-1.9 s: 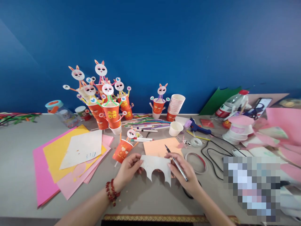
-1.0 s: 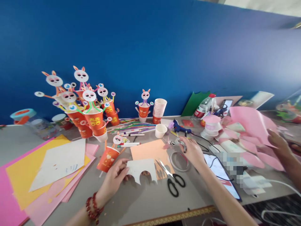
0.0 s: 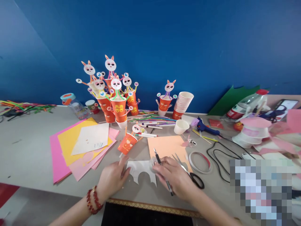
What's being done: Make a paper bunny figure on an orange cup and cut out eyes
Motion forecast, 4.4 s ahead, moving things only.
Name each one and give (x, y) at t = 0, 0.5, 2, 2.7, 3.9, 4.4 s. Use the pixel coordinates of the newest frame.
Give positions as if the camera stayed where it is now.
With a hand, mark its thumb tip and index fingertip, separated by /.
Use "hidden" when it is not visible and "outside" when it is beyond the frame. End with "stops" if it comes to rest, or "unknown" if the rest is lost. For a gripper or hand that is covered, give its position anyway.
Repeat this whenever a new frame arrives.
black and silver pen: (163, 171) (150, 172) (151, 173) (152, 160) (151, 165) (150, 165)
small clear tape roll: (154, 163) (137, 166) (134, 163) (132, 164) (131, 164) (130, 163)
left hand: (127, 167)/(129, 158) (138, 173)/(141, 157) (133, 171)/(136, 156) (134, 172)/(135, 155) (133, 171)/(132, 152) (131, 169)/(131, 153)
right hand: (159, 171)/(153, 170) (146, 173)/(142, 172) (147, 173)/(143, 172) (146, 162)/(145, 164) (148, 165)/(141, 161) (146, 165)/(140, 157)

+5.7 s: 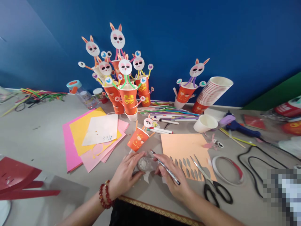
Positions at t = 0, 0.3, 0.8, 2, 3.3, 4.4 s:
white paper with curved cutouts: (153, 167) (153, 167) (153, 166) (153, 167) (149, 173) (147, 177)
black and silver pen: (166, 168) (167, 167) (166, 166) (166, 167) (155, 162) (153, 171)
right hand: (162, 168)/(154, 157) (163, 166)/(156, 155) (163, 166)/(156, 155) (163, 167)/(155, 156) (150, 163)/(149, 166) (147, 169)/(147, 172)

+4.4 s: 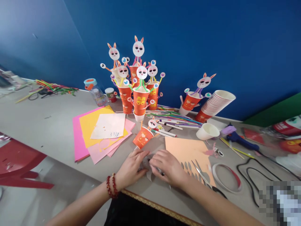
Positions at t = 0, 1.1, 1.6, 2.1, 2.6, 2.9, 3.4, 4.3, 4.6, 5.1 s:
white paper with curved cutouts: (150, 174) (159, 173) (158, 171) (157, 167) (158, 170) (159, 171) (161, 171) (159, 168) stops
black and silver pen: (158, 168) (144, 159) (144, 155) (153, 147) (157, 153) (158, 155) (158, 157) (150, 151) (149, 150) (150, 152)
left hand: (145, 168)/(150, 153) (147, 169)/(146, 147) (148, 169)/(146, 148) (148, 169)/(148, 149) (148, 169)/(148, 147) (147, 167)/(148, 148) (146, 167)/(149, 148) (147, 169)/(148, 149) (147, 169)/(147, 153) (148, 169)/(147, 153)
right hand: (152, 166)/(151, 168) (145, 160)/(146, 158) (146, 159)/(148, 159) (150, 153)/(150, 153) (151, 156)/(153, 159) (153, 157)/(153, 160) (153, 158)/(154, 162) (150, 155)/(151, 156) stops

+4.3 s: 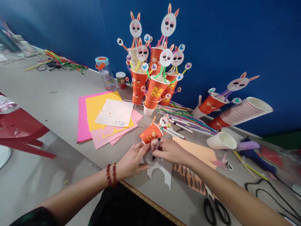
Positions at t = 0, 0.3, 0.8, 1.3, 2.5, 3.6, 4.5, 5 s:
white paper with curved cutouts: (162, 168) (162, 167) (162, 169) (160, 167) (169, 173) (169, 168) (169, 170) (168, 174)
black and silver pen: (156, 149) (155, 147) (156, 150) (175, 177) (179, 181) (179, 177) (180, 178) (181, 168)
small clear tape roll: (150, 158) (150, 159) (150, 159) (151, 159) (160, 164) stops
left hand: (149, 165)/(153, 147) (149, 165)/(151, 149) (150, 165)/(151, 150) (149, 165)/(156, 147) (156, 169)/(164, 151) stops
right hand: (156, 153)/(156, 155) (155, 153)/(156, 154) (154, 155)/(156, 156) (174, 177)/(163, 167) (177, 178)/(169, 169) (176, 175)/(170, 167) (177, 175)/(170, 168) (175, 166)/(173, 167)

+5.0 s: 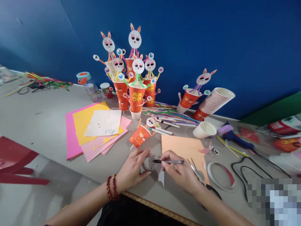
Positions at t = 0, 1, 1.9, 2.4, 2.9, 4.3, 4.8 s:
white paper with curved cutouts: (159, 171) (160, 175) (160, 183) (158, 177) (156, 172) (158, 172) (158, 176)
black and silver pen: (169, 162) (161, 163) (152, 171) (149, 158) (158, 157) (149, 154) (148, 157)
right hand: (164, 161)/(162, 163) (158, 162)/(157, 166) (151, 168)/(150, 168) (149, 160)/(149, 159) (157, 156)/(159, 164) (150, 155)/(152, 159) (148, 159)/(149, 160)

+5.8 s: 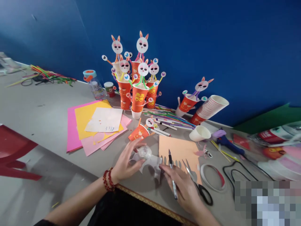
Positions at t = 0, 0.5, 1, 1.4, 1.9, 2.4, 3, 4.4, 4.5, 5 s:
white paper with curved cutouts: (151, 163) (153, 165) (153, 165) (153, 165) (155, 164) (151, 162) (162, 172) (172, 167) (171, 167) (175, 160)
black and silver pen: (173, 175) (194, 196) (245, 209) (209, 154) (205, 152) stops
small clear tape roll: (144, 153) (167, 141) (188, 134) (185, 134) stops
left hand: (143, 159)/(142, 140) (166, 145)/(175, 131) (186, 140)/(194, 128) (172, 141)/(178, 135) (141, 166)/(150, 155) (137, 164)/(145, 154) (147, 169)/(152, 159) (162, 157)/(164, 159) (161, 155)/(163, 157) (164, 149)/(167, 151)
right hand: (169, 176)/(160, 167) (182, 187)/(178, 174) (230, 199)/(224, 186) (210, 158)/(203, 149) (167, 175)/(164, 162) (157, 172)/(154, 155) (170, 181)/(162, 162) (185, 173)/(184, 161) (186, 173)/(184, 162) (195, 179)/(190, 172)

